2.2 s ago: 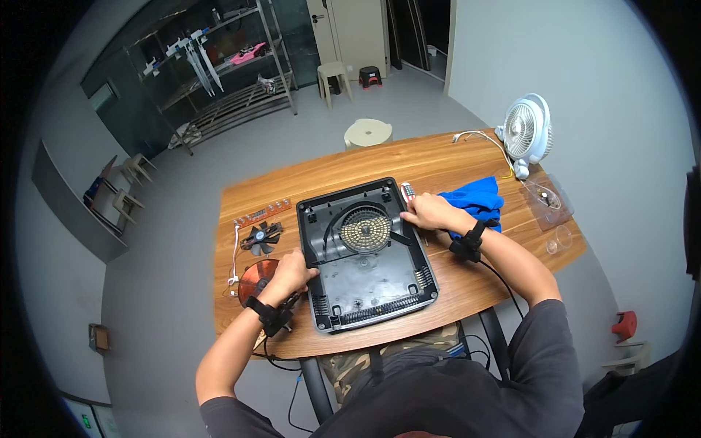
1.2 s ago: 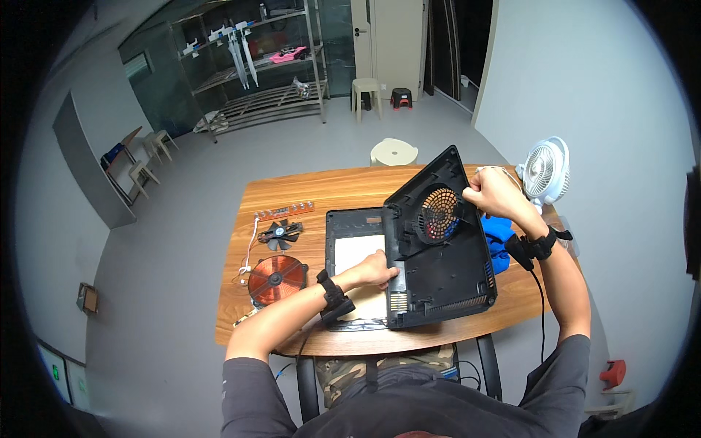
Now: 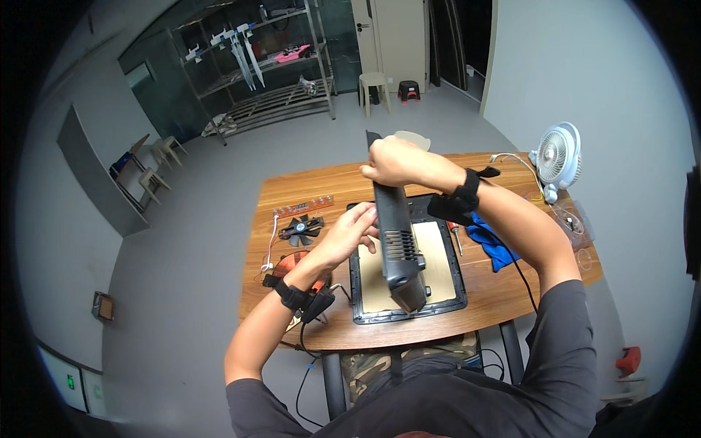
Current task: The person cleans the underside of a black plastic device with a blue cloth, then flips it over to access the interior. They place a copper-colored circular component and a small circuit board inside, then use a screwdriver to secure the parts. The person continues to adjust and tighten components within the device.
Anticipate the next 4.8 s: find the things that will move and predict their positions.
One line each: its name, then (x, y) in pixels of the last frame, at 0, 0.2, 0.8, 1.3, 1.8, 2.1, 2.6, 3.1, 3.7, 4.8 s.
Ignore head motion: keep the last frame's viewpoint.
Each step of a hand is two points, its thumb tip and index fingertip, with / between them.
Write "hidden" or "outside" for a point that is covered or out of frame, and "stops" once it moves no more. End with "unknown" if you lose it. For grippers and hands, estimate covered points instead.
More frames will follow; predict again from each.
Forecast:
black plastic vented casing: (396, 228) (377, 237) (349, 254) (356, 258) (396, 253) (399, 258) (398, 261) (397, 260) (400, 259) (405, 256)
blue cloth: (493, 239) (493, 239) (493, 239) (493, 239) (493, 239) (493, 239) (493, 239) (493, 239) (493, 239) (494, 219)
left hand: (373, 205)/(385, 209) (339, 213)/(355, 211) (290, 245)/(296, 255) (314, 254)/(296, 240) (354, 254)/(335, 240) (359, 258)/(341, 245) (357, 263)/(340, 250) (356, 264)/(341, 251) (365, 265)/(343, 251) (395, 293)/(390, 244)
right hand: (365, 167)/(381, 169) (342, 176)/(369, 183) (388, 205)/(409, 214) (387, 203)/(400, 205) (422, 192)/(432, 191) (425, 195)/(433, 194) (422, 200)/(430, 200) (420, 198)/(431, 200) (423, 197)/(434, 199) (485, 242)/(481, 218)

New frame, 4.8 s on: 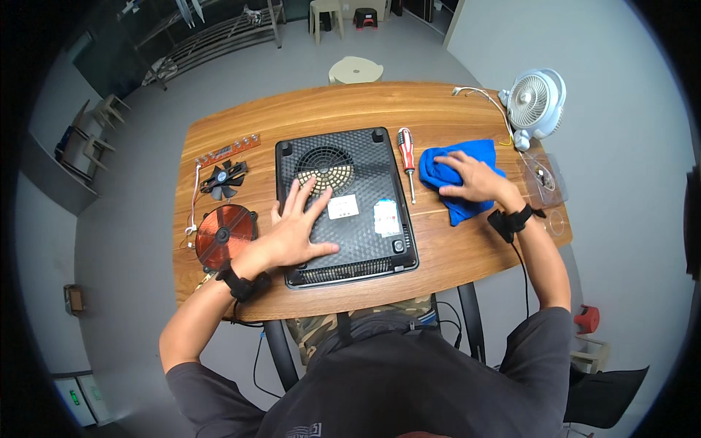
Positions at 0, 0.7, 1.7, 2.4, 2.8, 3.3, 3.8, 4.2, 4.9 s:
blue cloth: (460, 175) (441, 176) (450, 171) (400, 174) (395, 176) (406, 174) (399, 166) (414, 173) (366, 149)
right hand: (443, 188)/(439, 159) (427, 143)/(433, 119) (428, 138)/(438, 114) (362, 144)/(357, 117) (365, 135)/(368, 119) (374, 148)/(364, 123) (376, 118)/(383, 109) (376, 138)/(381, 121) (309, 130)/(312, 127)

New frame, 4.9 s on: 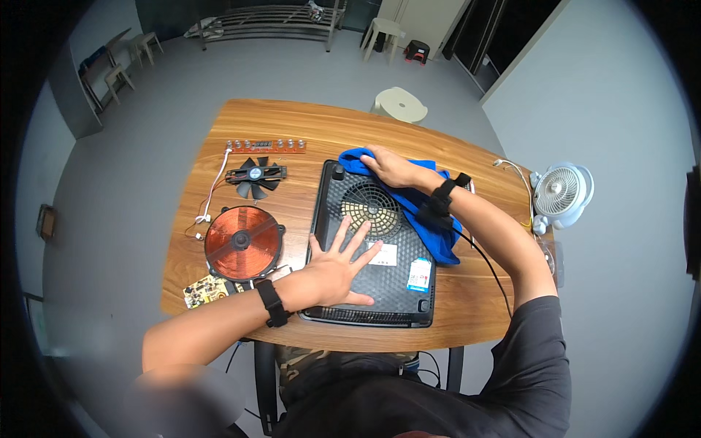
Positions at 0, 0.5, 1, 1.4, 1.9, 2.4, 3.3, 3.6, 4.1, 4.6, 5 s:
blue cloth: (410, 197) (381, 173) (348, 182) (338, 179) (346, 178) (368, 164) (391, 165) (414, 178) (428, 204) (428, 205) (422, 226)
right hand: (360, 158)/(361, 154) (324, 170)/(321, 165) (317, 232)/(308, 224) (359, 195)/(335, 193) (363, 194)/(338, 192) (397, 184)/(387, 169) (369, 189)/(367, 178) (399, 209)/(404, 200) (419, 240)/(420, 227) (416, 239)/(415, 227) (403, 278)/(396, 258)

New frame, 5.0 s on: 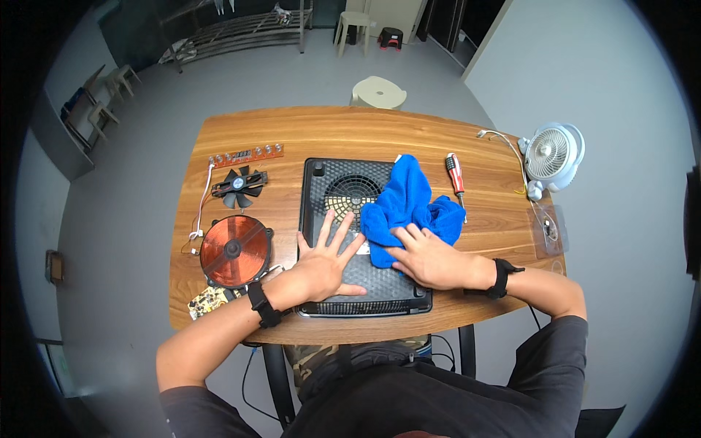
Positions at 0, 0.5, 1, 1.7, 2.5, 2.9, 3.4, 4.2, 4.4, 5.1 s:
black plastic vented casing: (364, 237) (363, 237) (361, 234) (360, 233) (361, 235) (362, 235) (367, 238) (365, 228) (364, 227) (359, 221)
blue cloth: (407, 208) (401, 185) (391, 179) (380, 172) (379, 177) (383, 183) (409, 203) (438, 233) (430, 226) (441, 243)
left hand: (364, 295)/(360, 235) (342, 313)/(359, 242) (338, 315)/(358, 240) (336, 316)/(358, 243) unknown
right hand: (396, 264)/(386, 244) (379, 217)/(366, 194) (361, 207)/(351, 186) (340, 186)/(330, 173) (332, 202)/(313, 184) (344, 209)/(323, 194) (388, 241)/(366, 229) (414, 268)/(396, 251) (405, 263)/(388, 245) (444, 290)/(432, 285)

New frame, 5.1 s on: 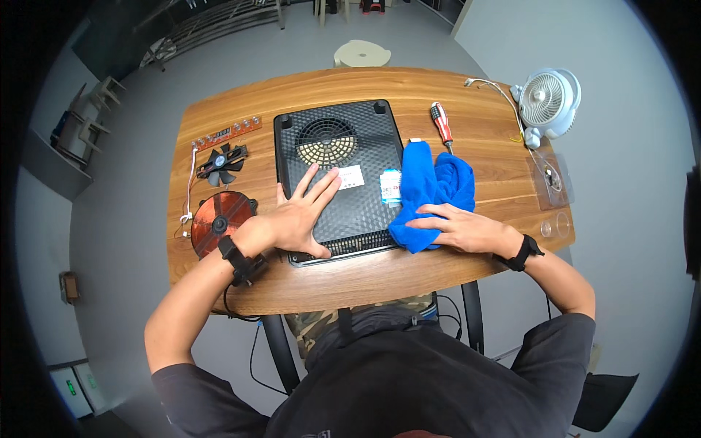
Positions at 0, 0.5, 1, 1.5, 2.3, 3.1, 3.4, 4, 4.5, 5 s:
blue cloth: (432, 195) (414, 194) (379, 198) (361, 203) (344, 197) (348, 210) (352, 218) (393, 179) (432, 198) (496, 164)
left hand: (323, 258)/(338, 180) (334, 241)/(337, 180) (319, 227)/(325, 163) (326, 205)/(325, 162) unknown
right hand: (439, 245)/(426, 240) (403, 239)/(385, 232) (391, 245)/(375, 237) (356, 251)/(336, 247) (353, 244)/(331, 243) (305, 264)/(294, 263) (315, 278)/(303, 277) (391, 196)/(371, 192) (433, 197)/(410, 185) (510, 140)/(494, 116)

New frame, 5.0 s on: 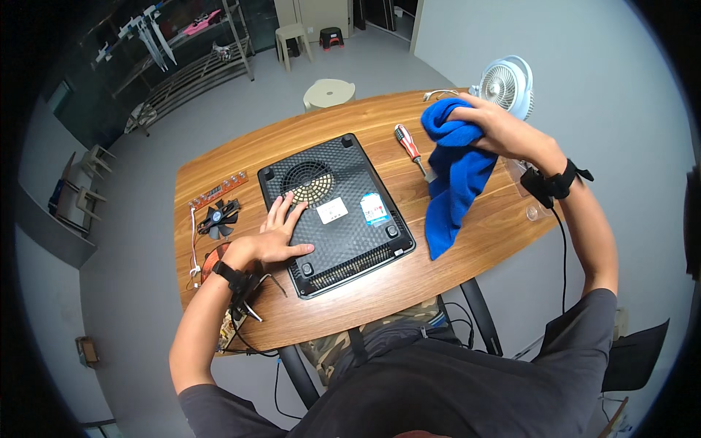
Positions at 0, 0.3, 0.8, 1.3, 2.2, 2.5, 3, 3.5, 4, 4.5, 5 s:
black plastic vented casing: (332, 212) (332, 212) (333, 212) (334, 212) (338, 211) (337, 208) (335, 200) (331, 200) (318, 176) (356, 161) (341, 177)
blue cloth: (458, 166) (456, 187) (449, 191) (470, 192) (477, 186) stops
right hand: (467, 141)/(445, 123) (471, 163)/(451, 146) (459, 223)/(439, 189) (471, 200)/(458, 184) (351, 149)/(347, 137) (349, 144)/(347, 127) (364, 141)/(368, 160) (364, 138)/(362, 156) (325, 90)/(327, 111) (318, 101)/(329, 108) (282, 134)/(294, 135)

